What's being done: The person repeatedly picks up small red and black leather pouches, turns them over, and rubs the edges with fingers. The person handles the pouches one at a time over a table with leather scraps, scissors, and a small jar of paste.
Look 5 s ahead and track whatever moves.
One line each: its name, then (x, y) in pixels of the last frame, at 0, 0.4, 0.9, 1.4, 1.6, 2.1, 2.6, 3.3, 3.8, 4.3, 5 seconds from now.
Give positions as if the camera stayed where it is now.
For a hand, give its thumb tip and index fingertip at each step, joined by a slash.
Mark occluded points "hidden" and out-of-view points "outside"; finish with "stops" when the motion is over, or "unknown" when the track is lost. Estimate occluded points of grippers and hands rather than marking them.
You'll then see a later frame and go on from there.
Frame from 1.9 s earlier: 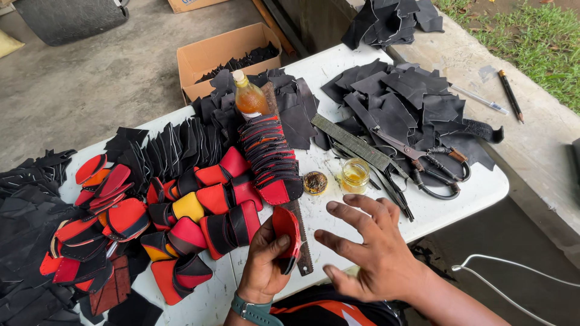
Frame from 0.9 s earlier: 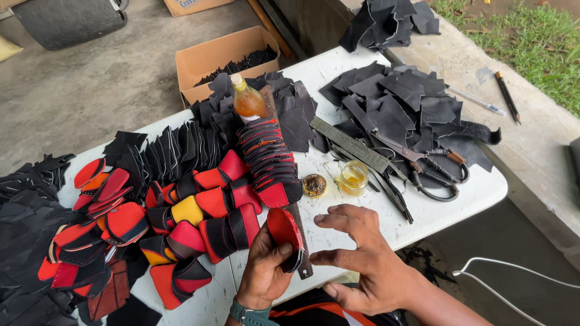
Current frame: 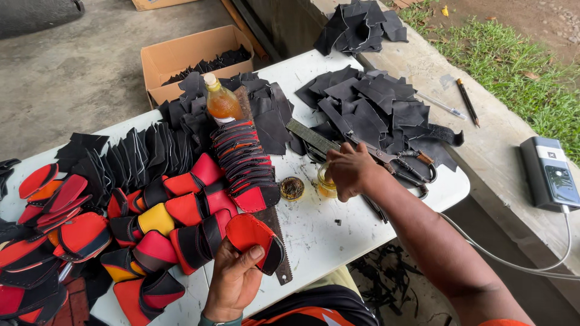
red and black leather pouch: (254, 240) (255, 230) (269, 241) (260, 229) (259, 228) (257, 228) (263, 221) (263, 223) stops
left hand: (257, 249)/(251, 229) (257, 238)/(255, 215) (271, 248)/(274, 227) (263, 232)/(262, 215) (261, 232)/(259, 214) (257, 233)/(254, 215) (263, 226)/(265, 216) (264, 226)/(263, 214) (261, 227)/(260, 215) (262, 227)/(263, 217) (263, 231)/(262, 219)
right hand: (354, 195)/(330, 186) (354, 242)/(334, 216) (322, 275)/(294, 233) (305, 266)/(291, 230) (313, 265)/(300, 232) (350, 198)/(329, 182) (332, 254)/(311, 221) (316, 246)/(292, 220) (310, 259)/(283, 240) (311, 256)/(277, 231) (313, 260)/(281, 226)

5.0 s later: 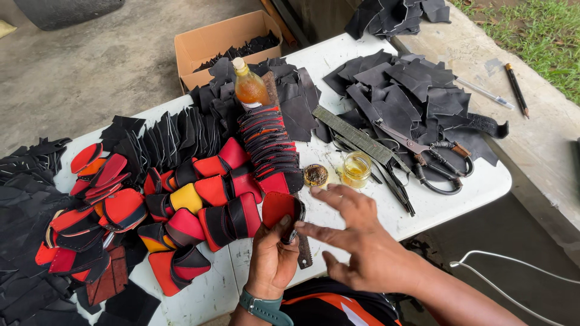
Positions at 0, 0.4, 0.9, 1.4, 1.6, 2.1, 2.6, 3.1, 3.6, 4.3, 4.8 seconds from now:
red and black leather pouch: (282, 214) (277, 213) (289, 231) (278, 253) (269, 262) (287, 273) (322, 286) (316, 285) (295, 271) (276, 249) (277, 230)
left hand: (281, 218)/(280, 206) (279, 215)/(281, 203) (284, 233)/(293, 220) (276, 254)/(275, 245) (269, 262)/(266, 251) (277, 296)/(275, 282) (312, 308)/(306, 302) (309, 298)/(303, 296) (293, 278)/(288, 271) (285, 254)/(272, 249) (272, 244)/(281, 239)
right hand: (329, 249)/(297, 214) (324, 258)/(290, 241) (338, 251)/(306, 228) (355, 188)/(353, 165) (357, 184)/(350, 174) (381, 187)/(352, 171) (361, 272)/(328, 251) (352, 269)/(335, 248) (357, 277)/(323, 250) (335, 278)/(310, 247) (371, 186)/(350, 169)

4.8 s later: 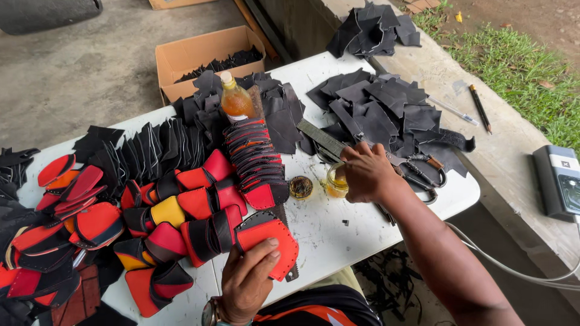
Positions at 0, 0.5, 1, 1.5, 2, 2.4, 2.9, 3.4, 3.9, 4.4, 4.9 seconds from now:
red and black leather pouch: (268, 244) (276, 244) (282, 245) (279, 245) (269, 238) (267, 232) (267, 239) (270, 255) (298, 278) (302, 279) (291, 263)
left hand: (263, 258)/(273, 252) (271, 258)/(281, 250) (282, 257)/(286, 256) (280, 256)/(283, 254) (277, 247)/(275, 244) (277, 241)/(272, 237) (263, 248)/(256, 238) (265, 253)/(265, 246) (294, 271)/(301, 255) (300, 272)/(303, 259) (287, 259)/(286, 246)
right hand: (358, 200)/(337, 183) (356, 200)/(333, 185) (365, 245)/(340, 221) (347, 274)/(318, 246) (335, 290)/(304, 245) (326, 279)/(296, 254) (349, 193)/(346, 182) (363, 198)/(337, 189) (356, 272)/(325, 250) (345, 270)/(316, 249) (342, 267)/(313, 238)

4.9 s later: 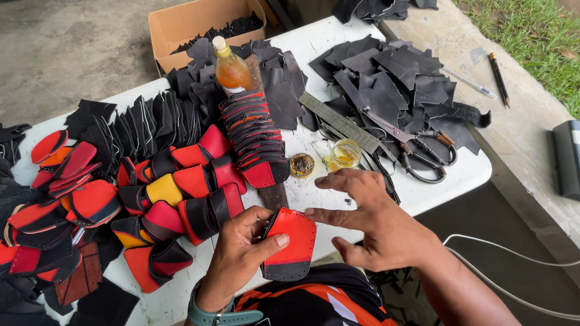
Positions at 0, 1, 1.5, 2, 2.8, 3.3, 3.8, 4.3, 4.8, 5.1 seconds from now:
red and black leather pouch: (289, 243) (280, 230) (268, 214) (270, 217) (264, 208) (258, 206) (257, 202) (259, 202) (265, 198) (279, 238)
left hand: (286, 239)/(285, 226) (275, 226)/(265, 219) (267, 220)/(261, 202) (267, 220)/(262, 205) (265, 215)/(252, 209) (259, 210)/(247, 201) (260, 207)/(247, 197) (261, 207)/(251, 194) (263, 208)/(266, 197) (270, 235)/(277, 220)
right hand: (342, 249)/(312, 219) (331, 241)/(303, 213) (357, 169)/(350, 160) (352, 171)/(346, 163) (332, 227)/(296, 202) (323, 240)/(290, 211) (320, 246)/(291, 218) (323, 242)/(289, 222) (311, 240)/(281, 212) (335, 228)/(324, 196)

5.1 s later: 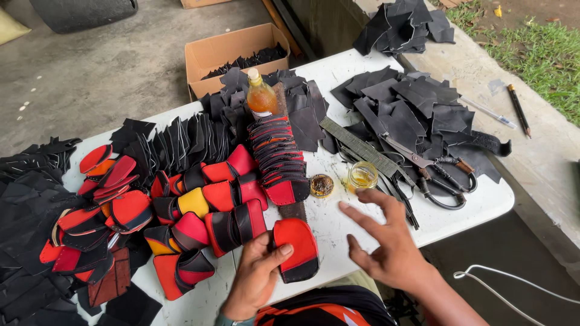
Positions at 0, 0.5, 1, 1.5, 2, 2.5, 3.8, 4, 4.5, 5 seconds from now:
red and black leather pouch: (295, 249) (299, 199) (293, 193) stops
small stack of red and black leather pouches: (130, 211) (130, 211) (130, 211) (130, 211) (132, 202) (125, 195) (263, 264) (266, 256) (270, 242) (270, 242)
orange and black leather pouch: hidden hidden hidden hidden hidden hidden (131, 250) (112, 249) (289, 247) (289, 263)
left hand: (288, 246)/(294, 231) (293, 194)/(292, 188) (260, 186)/(263, 172) (153, 241)/(144, 223) (134, 194)/(110, 179) (119, 215)/(119, 200) (132, 256)/(125, 246) (102, 255)/(96, 248) (271, 248)/(273, 227) (279, 264)/(283, 240)
right hand: (352, 241)/(341, 208) (360, 236)/(364, 199) (366, 230)/(370, 193) (349, 226)/(349, 191) (298, 238)/(286, 205) (302, 234)/(291, 201) (270, 271)/(263, 210) (271, 263)/(267, 206) (358, 193)/(355, 163) (360, 191)/(352, 171)

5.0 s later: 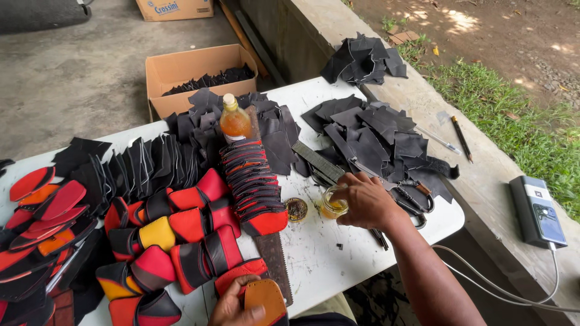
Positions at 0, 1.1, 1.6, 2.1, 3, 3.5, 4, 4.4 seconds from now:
orange and black leather pouch: (266, 303) hidden hidden hidden (260, 287) (269, 254) (287, 242) (297, 258)
left hand: (255, 305)/(259, 277) (244, 313)/(241, 300) (235, 311)/(231, 301) (229, 301)/(225, 292) (252, 282)/(248, 271) (265, 258)/(264, 248) (287, 240)/(288, 233) (300, 252)/(299, 241)
right hand: (338, 224)/(330, 203) (352, 276)/(330, 257) (343, 274)/(332, 253) (350, 245)/(354, 209) (362, 238)/(339, 226) (363, 235)/(344, 212) (376, 256)/(354, 232) (329, 274)/(307, 239)

